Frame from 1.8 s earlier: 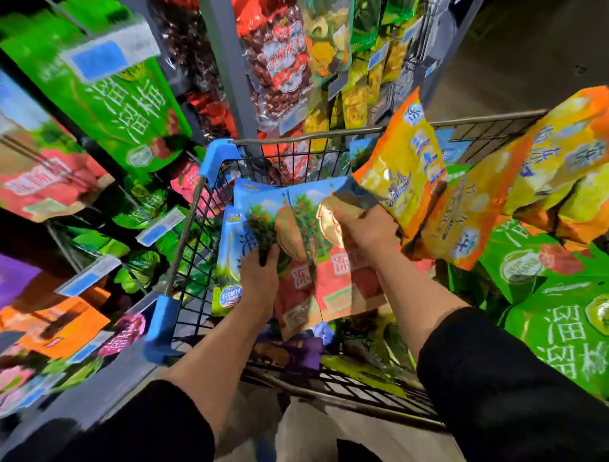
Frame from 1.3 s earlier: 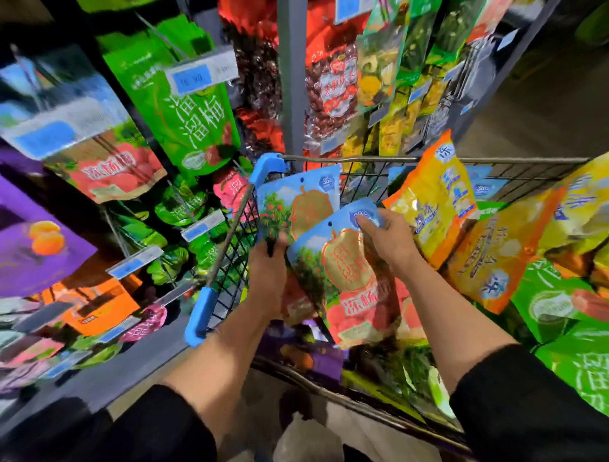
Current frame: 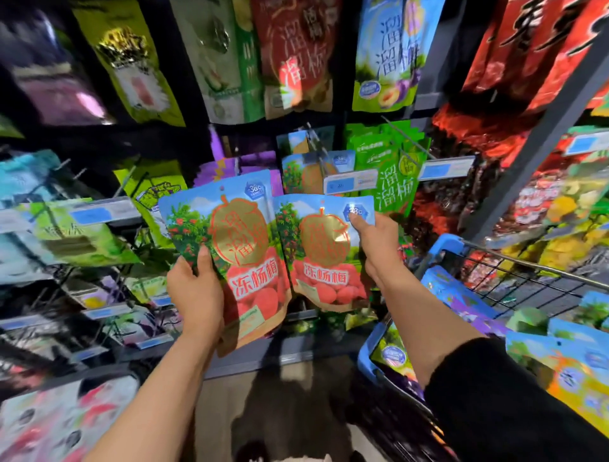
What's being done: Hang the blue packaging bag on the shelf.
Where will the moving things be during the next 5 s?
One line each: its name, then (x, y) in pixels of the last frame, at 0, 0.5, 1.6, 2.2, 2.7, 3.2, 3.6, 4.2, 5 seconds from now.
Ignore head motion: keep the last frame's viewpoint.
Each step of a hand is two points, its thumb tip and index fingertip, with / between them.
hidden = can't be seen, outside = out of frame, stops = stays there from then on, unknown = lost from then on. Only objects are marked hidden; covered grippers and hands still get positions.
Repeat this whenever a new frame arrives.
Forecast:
blue bayberry snack bag: (325, 251) (361, 251) (358, 223) (343, 214) (314, 193) (314, 193) (314, 193) (314, 193) hidden
blue bayberry snack bag: (235, 257) (292, 284) (326, 282) (335, 284) (342, 278) (353, 245) (351, 236) (342, 229) (434, 262)
left hand: (202, 245)/(197, 275) (254, 262)/(246, 289) (275, 272)/(279, 292) (297, 267)/(285, 287) (298, 258)/(302, 255) (320, 239)/(324, 196) (310, 236)/(328, 191) (301, 234)/(328, 193) (449, 328)/(444, 300)
right hand: (351, 217)/(349, 217) (378, 218)/(376, 226) (363, 200)/(361, 196) (355, 198)/(357, 198) (343, 228)/(338, 226) (356, 206)/(359, 201) (353, 203)/(355, 193) (345, 193)/(349, 186) (488, 321)/(484, 320)

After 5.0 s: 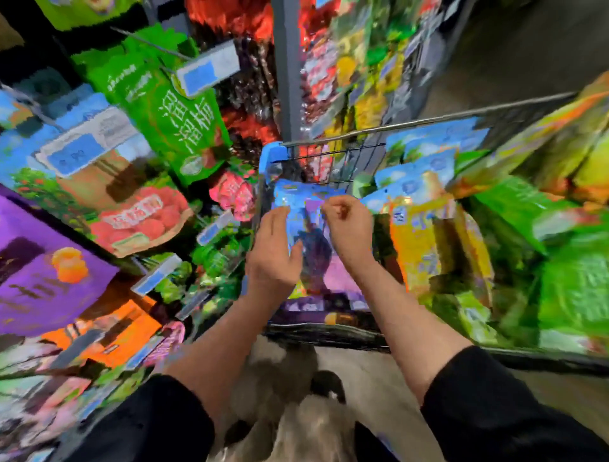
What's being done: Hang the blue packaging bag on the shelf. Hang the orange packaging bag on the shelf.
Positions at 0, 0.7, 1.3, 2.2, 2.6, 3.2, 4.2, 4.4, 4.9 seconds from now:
orange plum jelly bag: (474, 250) (472, 239) (530, 202) hidden hidden hidden hidden hidden hidden
orange plum jelly bag: (423, 240) (423, 240) (461, 220) hidden hidden hidden hidden hidden hidden
left hand: (299, 241)/(285, 216) (371, 247)/(404, 202) (456, 164)/(437, 166) unknown
right hand: (327, 211)/(323, 213) (460, 274)/(491, 265) (559, 196)/(546, 182) unknown

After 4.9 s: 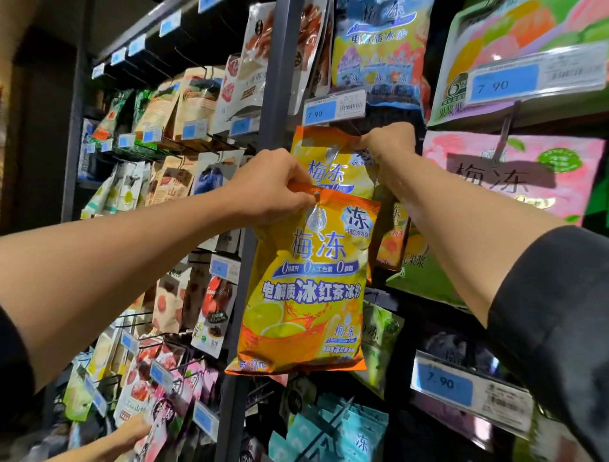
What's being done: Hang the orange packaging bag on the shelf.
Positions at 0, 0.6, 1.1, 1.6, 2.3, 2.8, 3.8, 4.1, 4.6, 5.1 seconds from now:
orange plum jelly bag: (338, 173) (331, 170) (334, 171) (335, 170) (329, 171) (341, 180) (365, 219) stops
orange plum jelly bag: (306, 281) (302, 276) (301, 278) (316, 272) (310, 284) (316, 284) (317, 214) (320, 207) (333, 205) (333, 201)
left hand: (321, 195)/(317, 192) (316, 189)/(311, 192) (316, 192)/(313, 190) (326, 192)/(321, 190) (323, 201)/(320, 197) (327, 202)/(324, 197) (319, 152)/(320, 102) (315, 155)/(322, 105) (307, 138)/(318, 107) (304, 140)/(318, 106)
right hand: (352, 140)/(368, 143) (343, 136)/(350, 135) (341, 138)/(352, 139) (338, 132)/(347, 131) (349, 123)/(353, 123) (351, 141)/(370, 141) (334, 142)/(347, 144) (336, 131)/(349, 135) (342, 136)/(347, 132) (347, 129)/(349, 127)

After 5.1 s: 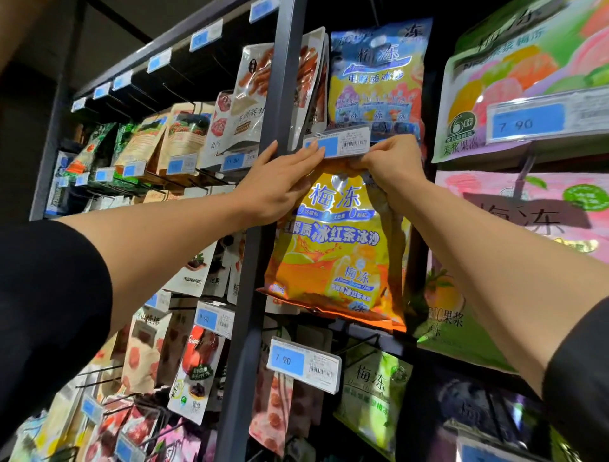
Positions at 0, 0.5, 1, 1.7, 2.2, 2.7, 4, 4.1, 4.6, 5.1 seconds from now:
orange plum jelly bag: (340, 243) (335, 244) (341, 244) (346, 256) (425, 274) stops
left hand: (306, 177)/(321, 142) (308, 184)/(334, 145) (321, 188)/(319, 163) (320, 224)/(342, 182) outside unknown
right hand: (349, 165)/(352, 164) (351, 169)/(351, 172) (340, 167)/(342, 166) (382, 180)/(387, 156) outside unknown

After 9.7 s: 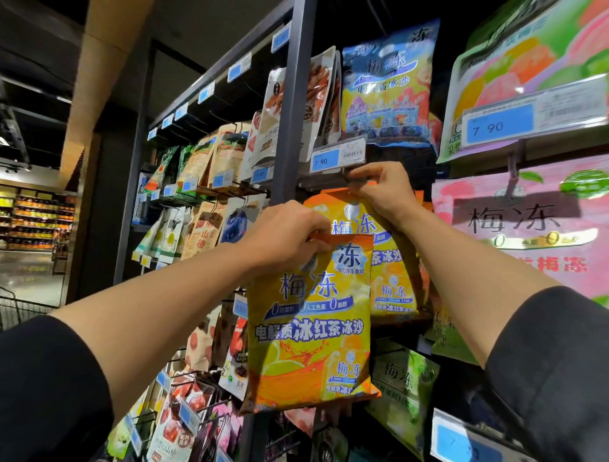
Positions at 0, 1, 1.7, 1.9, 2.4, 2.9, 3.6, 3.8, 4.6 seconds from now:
orange plum jelly bag: (310, 324) (303, 316) (304, 312) (310, 300) (323, 273) (341, 254) (346, 247) (345, 245) (361, 257)
orange plum jelly bag: (381, 252) (347, 222) (381, 266) (381, 266) (381, 266) (381, 266) (381, 266) (381, 266) hidden
left hand: (332, 241)/(326, 242) (324, 236)/(320, 234) (320, 236)/(317, 233) (330, 230)/(325, 223) (295, 174)/(318, 144) (310, 189)/(321, 157) (304, 200)/(319, 157) (303, 201)/(318, 155) (323, 225)/(320, 167)
right hand: (351, 188)/(348, 180) (344, 174)/(341, 165) (377, 172)/(377, 179) (332, 225)/(325, 222) (335, 205)/(336, 200) (348, 187)/(357, 180) (360, 174)/(368, 174) (355, 173)/(364, 172) (386, 187)/(385, 188)

